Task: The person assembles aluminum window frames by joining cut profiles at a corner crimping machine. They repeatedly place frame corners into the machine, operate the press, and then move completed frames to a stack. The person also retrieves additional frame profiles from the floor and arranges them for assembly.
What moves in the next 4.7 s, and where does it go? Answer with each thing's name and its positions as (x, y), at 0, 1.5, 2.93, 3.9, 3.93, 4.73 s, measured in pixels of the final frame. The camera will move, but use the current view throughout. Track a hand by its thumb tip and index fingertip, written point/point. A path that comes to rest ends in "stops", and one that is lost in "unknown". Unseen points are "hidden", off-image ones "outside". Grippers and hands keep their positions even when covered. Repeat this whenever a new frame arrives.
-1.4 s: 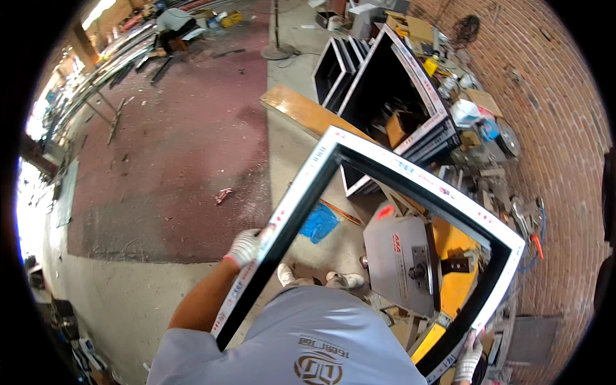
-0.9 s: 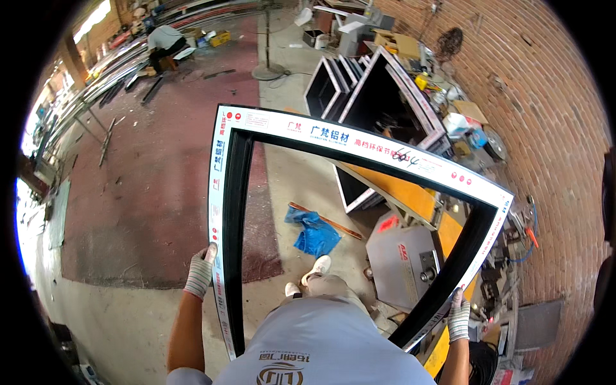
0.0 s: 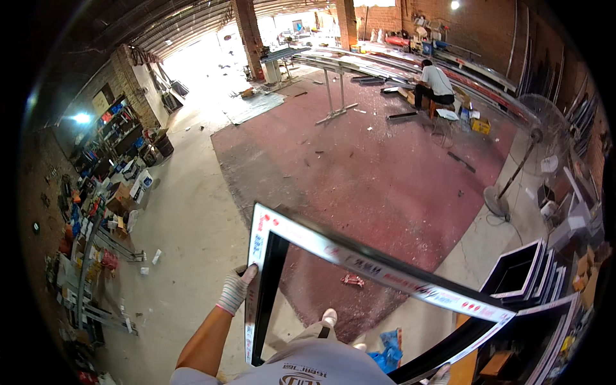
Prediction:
large black window frame with white tape: (356, 303) (368, 282) (270, 246) (386, 192) (395, 190) (515, 246)
left hand: (254, 268)/(256, 270) (300, 220)/(302, 223) (212, 261)/(208, 262) (327, 186)/(319, 185) (335, 182)/(326, 181) (495, 181)/(499, 175)
right hand: (435, 370)/(445, 365) (408, 359)/(407, 356) (329, 230)/(341, 225) (429, 195)/(434, 197) (435, 196)/(439, 197) (518, 306)/(522, 314)

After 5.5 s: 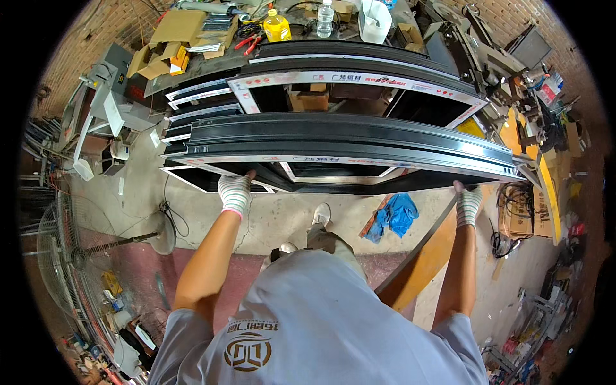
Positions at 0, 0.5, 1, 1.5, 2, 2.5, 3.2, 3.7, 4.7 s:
large black window frame with white tape: (342, 159) (352, 124) (354, 128) (354, 128) (354, 128) hidden hidden hidden hidden
left hand: (254, 172)/(243, 164) (272, 143)/(258, 144) (258, 253)/(253, 250) (229, 280)/(230, 279) (232, 344)/(236, 344) (241, 337)/(250, 335) (223, 369)/(229, 366) outside outside
right hand: (455, 181)/(464, 175) (451, 142)/(461, 142) (298, 227)/(295, 216) (347, 195)/(350, 193) (249, 218)/(252, 216) (158, 286)/(161, 282) (163, 294)/(163, 288) (164, 347)/(165, 343) (169, 371)/(169, 368)

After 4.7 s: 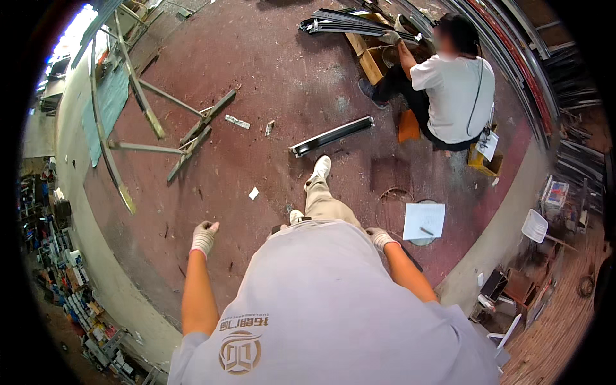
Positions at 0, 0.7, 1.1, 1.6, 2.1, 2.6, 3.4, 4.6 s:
left hand: (219, 225)/(216, 229) (222, 138)/(221, 142) (193, 45)/(192, 51) (177, 77)/(175, 87) (188, 36)/(189, 43) (138, 21)/(137, 28) (131, 18)/(131, 23) (109, 6)/(109, 8)
right hand: (364, 234)/(365, 230) (378, 145)/(374, 144) (313, 83)/(318, 87) (300, 18)/(301, 22) outside outside outside outside

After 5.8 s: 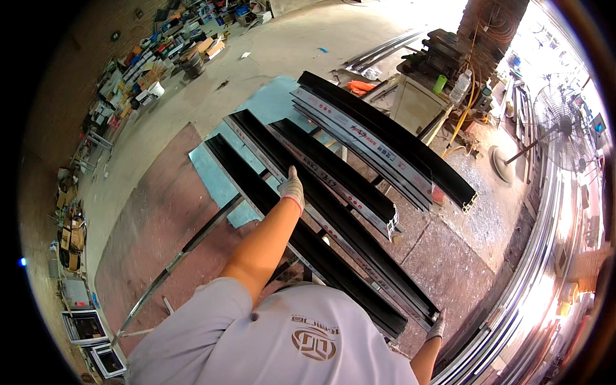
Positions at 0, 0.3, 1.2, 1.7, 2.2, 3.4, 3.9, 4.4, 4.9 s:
long black aluminum profile: (332, 218) (336, 219) (268, 293) (213, 326) (177, 335) (160, 358) (158, 350) (156, 353) (145, 372)
long black aluminum profile: (335, 212) (340, 213) (275, 282) (220, 312) (181, 322) (164, 347) (160, 346) (165, 345) (153, 339)
left hand: (290, 164)/(284, 188) (303, 173)/(301, 184) (204, 270)/(216, 265) (183, 324)/(194, 320) (213, 354)/(220, 351) outside/(193, 384) outside outside outside
right hand: (445, 307)/(436, 314) (451, 315)/(440, 315) (446, 280)/(455, 271) (351, 336)/(361, 325) (262, 369)/(266, 367) (236, 353)/(239, 347) (155, 325)/(148, 319) (147, 319)/(141, 316) (137, 330)/(130, 325)

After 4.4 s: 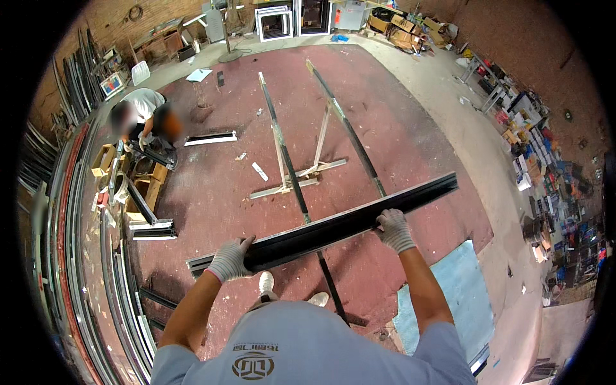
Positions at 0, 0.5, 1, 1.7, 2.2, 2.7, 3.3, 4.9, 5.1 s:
long black aluminum profile: (325, 234) (308, 233) (330, 233) (342, 227) (323, 176) (306, 147) (305, 149) (128, 101) (128, 101)
long black aluminum profile: (325, 230) (349, 251) (421, 319) (415, 345) (406, 344) (372, 331) (365, 317) hidden hidden
left hand: (253, 276)/(253, 235) (265, 220)/(269, 179) (271, 259)/(264, 244) (272, 244)/(260, 243) (264, 194)/(255, 201) (265, 159)/(255, 167) (244, 169)/(238, 163) (147, 189)/(148, 190) (157, 167)/(162, 160)
right hand: (374, 230)/(381, 223) (402, 302)/(419, 307) (375, 373)/(378, 381) (375, 357)/(380, 361) (348, 377)/(351, 384) (325, 357)/(315, 365) (325, 334)/(327, 342) (167, 106)/(178, 92) (136, 73)/(146, 55)

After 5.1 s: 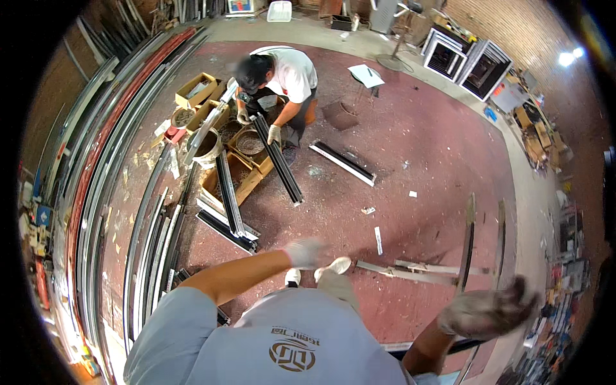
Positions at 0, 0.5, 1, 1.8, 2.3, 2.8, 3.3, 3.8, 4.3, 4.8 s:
short black aluminum profile: (343, 163) (343, 163) (343, 163) (343, 163) (342, 163) (362, 150) (446, 136) (486, 254) (481, 272) (503, 199)
left hand: (325, 263)/(331, 248) (450, 245)/(466, 237) (456, 177)/(470, 172) (351, 159)/(336, 155) (344, 165)/(331, 162) (350, 166)/(339, 164) (334, 155)/(327, 157) (354, 157)/(351, 158) (369, 164)/(361, 163) (356, 182)/(347, 182)

